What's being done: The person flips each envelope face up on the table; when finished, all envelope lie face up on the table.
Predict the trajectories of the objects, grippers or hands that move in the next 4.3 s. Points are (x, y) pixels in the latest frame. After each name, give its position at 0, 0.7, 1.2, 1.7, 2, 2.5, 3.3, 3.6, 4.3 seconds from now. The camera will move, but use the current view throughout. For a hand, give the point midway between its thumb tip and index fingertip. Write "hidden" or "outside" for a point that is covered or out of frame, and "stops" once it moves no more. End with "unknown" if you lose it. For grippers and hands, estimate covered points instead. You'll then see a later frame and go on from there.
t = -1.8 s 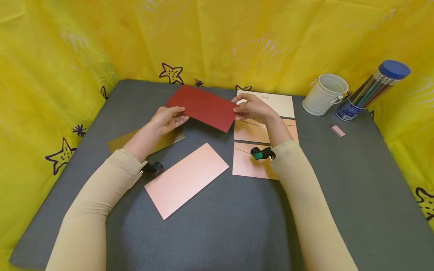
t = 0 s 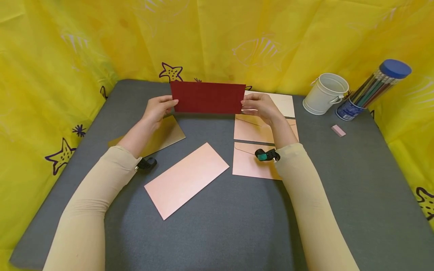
right hand: (239, 101) (237, 100) (234, 100) (231, 101) (230, 101) (230, 102) (232, 101) (231, 101) (228, 99)

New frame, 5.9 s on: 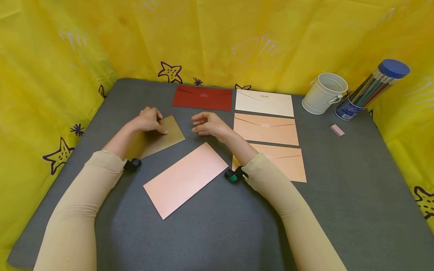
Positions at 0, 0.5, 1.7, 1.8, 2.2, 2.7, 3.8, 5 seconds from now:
gold envelope: (148, 140) (153, 138) (188, 122) (192, 121) (205, 116) (211, 109) (208, 111) (198, 122)
left hand: (160, 125) (166, 119) (176, 110) (175, 110) (171, 108) (173, 108) (172, 104) (164, 116)
right hand: (189, 124) (189, 125) (215, 117) (220, 116) (235, 114) (241, 111) (241, 109) (230, 119)

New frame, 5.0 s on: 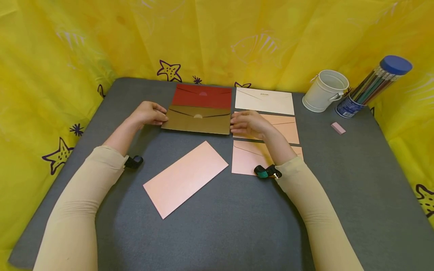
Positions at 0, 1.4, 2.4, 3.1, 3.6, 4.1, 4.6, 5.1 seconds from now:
pink envelope: (185, 178) (185, 178) (185, 178) (185, 178) (185, 178) (186, 177) (192, 168) (211, 154)
left hand: (163, 115) (163, 119) (190, 129) (199, 152) (198, 155) (198, 152) (204, 142) (201, 138)
right hand: (229, 118) (230, 119) (228, 122) (220, 140) (215, 147) (214, 149) (219, 149) (239, 137)

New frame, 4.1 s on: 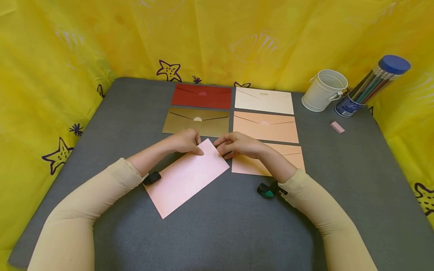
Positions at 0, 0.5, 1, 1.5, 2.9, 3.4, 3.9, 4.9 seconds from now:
pink envelope: (186, 176) (192, 168) (211, 154) (228, 142) (236, 116) (234, 115) (232, 120) (216, 136)
left hand: (198, 152) (204, 142) (200, 138) (195, 134) (195, 115) (194, 113) (192, 116) (185, 121)
right hand: (214, 149) (219, 148) (239, 137) (259, 129) (272, 115) (270, 116) (267, 121) (249, 128)

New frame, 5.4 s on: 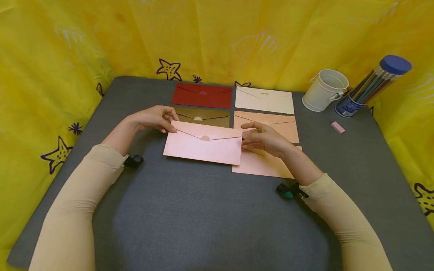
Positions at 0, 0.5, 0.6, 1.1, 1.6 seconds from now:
pink envelope: (204, 143) (195, 152) (194, 153) stops
left hand: (173, 126) (165, 135) stops
right hand: (241, 132) (232, 141) stops

